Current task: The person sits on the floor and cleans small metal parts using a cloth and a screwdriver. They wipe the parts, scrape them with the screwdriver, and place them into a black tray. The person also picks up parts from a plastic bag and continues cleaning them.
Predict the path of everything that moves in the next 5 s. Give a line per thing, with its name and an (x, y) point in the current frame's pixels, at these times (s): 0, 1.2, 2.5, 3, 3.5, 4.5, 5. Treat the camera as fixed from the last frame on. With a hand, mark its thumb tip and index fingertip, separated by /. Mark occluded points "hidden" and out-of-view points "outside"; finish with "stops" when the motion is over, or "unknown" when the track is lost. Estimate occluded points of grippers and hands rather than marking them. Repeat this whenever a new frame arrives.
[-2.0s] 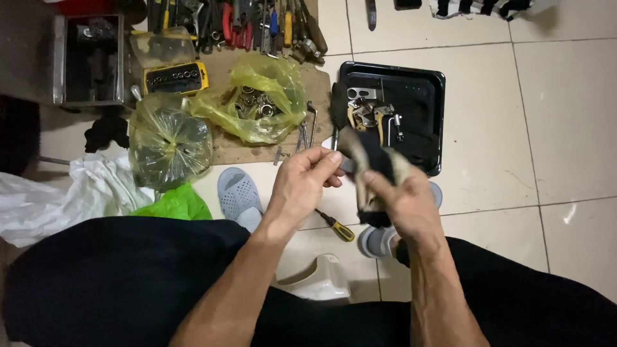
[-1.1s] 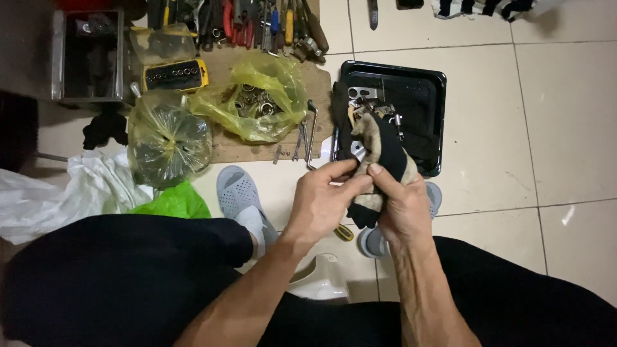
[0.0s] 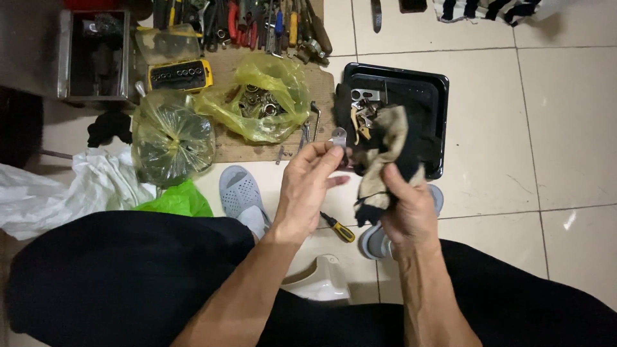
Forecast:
black and beige cloth glove: (390, 162) (394, 164) (413, 165) (394, 177) (387, 181) (414, 153) (385, 173)
bent silver metal bracket: (338, 139) hidden (382, 172) (359, 168) (349, 155) (354, 154) (343, 171)
left hand: (337, 147)/(343, 147) (359, 175)/(363, 173) (373, 172)/(377, 172) (348, 155)/(355, 163) (357, 161)/(357, 168) (355, 166)/(359, 166) (365, 190)/(360, 195)
right hand: (391, 168)/(393, 151) (373, 176)/(392, 152) (398, 164)/(408, 152) (375, 185)/(390, 164) (372, 182)/(384, 168) (408, 161)/(409, 148) (370, 185)/(377, 167)

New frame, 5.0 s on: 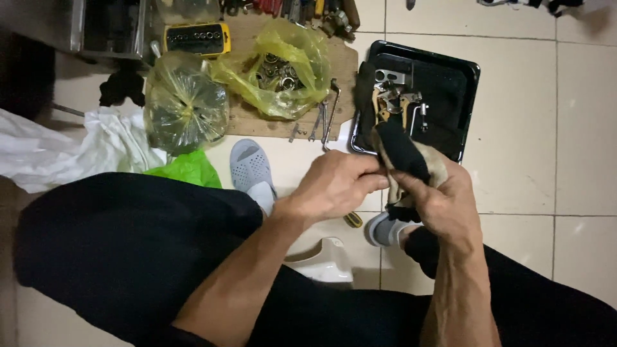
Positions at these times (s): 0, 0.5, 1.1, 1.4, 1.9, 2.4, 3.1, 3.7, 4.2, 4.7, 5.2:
black and beige cloth glove: (405, 166) (373, 185) (361, 187) (368, 190) (365, 190) (367, 190) (383, 161) (392, 155) (362, 147) (398, 151) (387, 166)
bent silver metal bracket: (354, 161) (344, 169) (302, 177) stops
flat dark metal blade: (294, 132) (294, 132) (294, 132) (294, 132) (293, 130) (312, 127) (357, 118) (361, 126) (343, 132) (367, 140) (372, 142)
left hand: (383, 183)/(376, 187) (346, 176)/(342, 176) (295, 186)/(296, 189) (294, 184)/(294, 186) (291, 150)/(287, 148) (296, 158)/(294, 157) (345, 137)/(346, 134) (347, 144)/(347, 140) (346, 147)/(348, 147) (354, 156)/(358, 155) (353, 158)/(359, 153)
right hand: (388, 177)/(397, 159) (362, 180)/(371, 175) (362, 203)/(373, 192) (367, 198)/(375, 194) (365, 190)/(378, 183) (369, 194)/(377, 180) (388, 157)/(395, 144) (416, 148)/(408, 140) (363, 152)/(369, 128) (398, 139)/(410, 119) (397, 138)/(394, 128)

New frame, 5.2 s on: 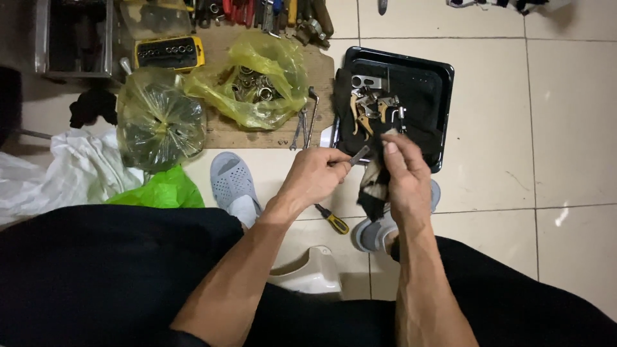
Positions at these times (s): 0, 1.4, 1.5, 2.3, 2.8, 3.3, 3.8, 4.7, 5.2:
black and beige cloth glove: (377, 175) (370, 158) (349, 154) (375, 170) (386, 173) (386, 189) (403, 172) (398, 175) (373, 195)
flat dark metal blade: (359, 155) hidden hidden (362, 165) (365, 162) (380, 154) (374, 149) stops
left hand: (343, 168)/(349, 162) (349, 161)/(351, 155) (344, 166)/(351, 163) (357, 161)/(358, 157) (357, 157)/(356, 149) (368, 164)/(373, 156) (368, 165)/(367, 156) (361, 169)/(363, 159) (377, 163)/(368, 143)
right hand: (387, 147)/(383, 136) (361, 162)/(375, 129) (356, 163)/(350, 146) (376, 164)/(374, 144) (378, 164)/(389, 138) (384, 155)/(387, 141) (419, 143)/(417, 130) (407, 149)/(414, 127) (376, 158)/(379, 146)

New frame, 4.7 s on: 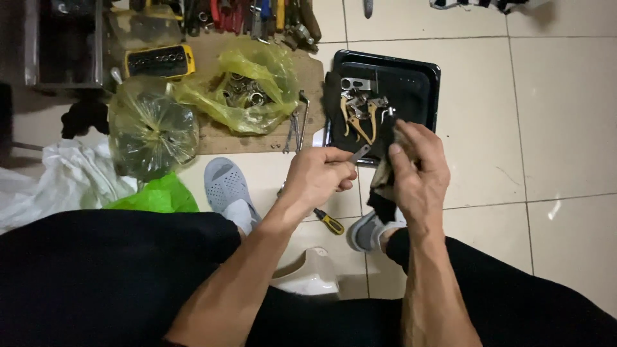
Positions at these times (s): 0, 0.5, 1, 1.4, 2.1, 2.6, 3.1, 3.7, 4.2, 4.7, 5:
black and beige cloth glove: (385, 173) (362, 194) (369, 185) (363, 171) (362, 164) (355, 159) (384, 176) (375, 190) (367, 200) (361, 198) (357, 203)
flat dark metal blade: (360, 153) (357, 149) (331, 132) hidden hidden hidden (356, 154) (363, 156) (353, 159) (351, 150) (341, 144)
left hand: (349, 169)/(350, 159) (363, 162)/(355, 143) (339, 140)/(340, 132) (340, 144)/(352, 139) (346, 178)/(356, 160) (343, 174)/(351, 156) (347, 172)/(351, 157) (346, 169)/(352, 158) (338, 151)/(341, 148) (354, 157)/(354, 151) (344, 150)/(346, 144)
right hand: (392, 148)/(398, 125) (363, 157)/(365, 146) (363, 160)/(390, 128) (354, 162)/(359, 148) (362, 153)/(366, 146) (352, 162)/(358, 156) (401, 142)/(401, 130) (376, 162)/(374, 151) (372, 165)/(367, 162) (371, 165)/(367, 164) (350, 173)/(347, 168)

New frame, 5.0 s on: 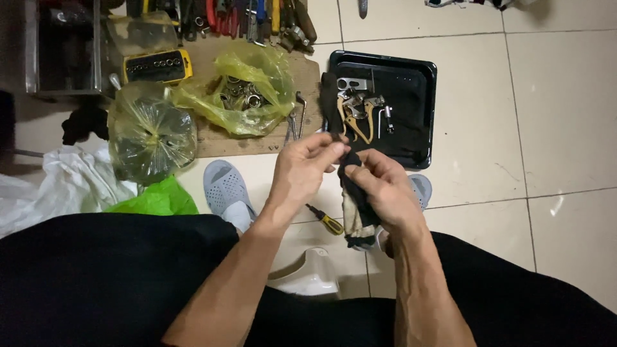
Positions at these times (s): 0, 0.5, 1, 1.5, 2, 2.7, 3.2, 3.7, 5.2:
black and beige cloth glove: (357, 200) (354, 173) (382, 175) (361, 167) (371, 168) (363, 173) (355, 170) (370, 181) (334, 197)
flat dark metal blade: (339, 141) (347, 146) (353, 150) hidden hidden hidden hidden (351, 153) (339, 171)
left hand: (343, 147)/(344, 141) (340, 167)/(347, 146) (348, 170)/(348, 151) (342, 151)/(347, 145) (357, 160)/(360, 149) (343, 158)/(350, 148) (332, 156)/(338, 149) (344, 164)/(345, 157) (280, 190)/(279, 185)
right hand: (349, 170)/(345, 165) (351, 155)/(358, 125) (397, 139)/(410, 128) (355, 157)/(365, 137) (366, 151)/(377, 135) (355, 155)/(364, 140) (343, 157)/(349, 146) (369, 147)/(376, 135) (340, 177)/(339, 178)

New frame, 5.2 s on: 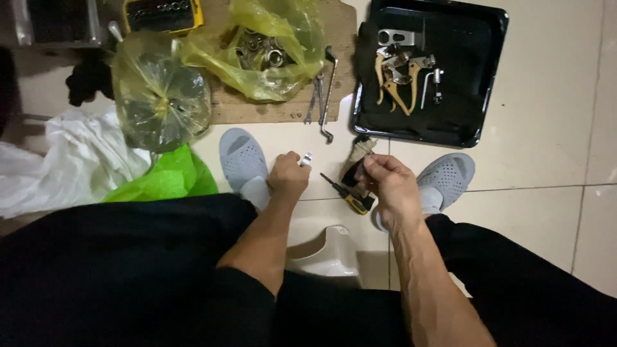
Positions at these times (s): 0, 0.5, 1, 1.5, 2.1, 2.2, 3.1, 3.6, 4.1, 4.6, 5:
bent silver metal bracket: (306, 160) (335, 136) (359, 152) (367, 154) (370, 156) (371, 154) (385, 131) (383, 133) (301, 100) (181, 74) (186, 82)
flat dark metal blade: (366, 151) (370, 149) (370, 140) (375, 139) (379, 138) (380, 139) (392, 125) (389, 128) (311, 91) (189, 64) (193, 73)
left hand: (297, 165)/(296, 160) (337, 148)/(332, 143) (358, 139)/(360, 131) (364, 144)/(367, 135) (369, 143)/(368, 133) (372, 144)/(369, 134) (382, 144)/(373, 134) (384, 146)/(379, 127) (290, 128)/(299, 82) (166, 103)/(196, 78) (172, 107)/(187, 75)
right hand: (367, 160)/(365, 160) (373, 153)/(373, 152) (375, 143)/(377, 134) (380, 142)/(385, 135) (382, 146)/(383, 134) (379, 147)/(381, 134) (396, 141)/(391, 130) (394, 141)/(390, 132) (357, 125)/(348, 120) (299, 135)/(303, 128) (292, 129)/(297, 127)

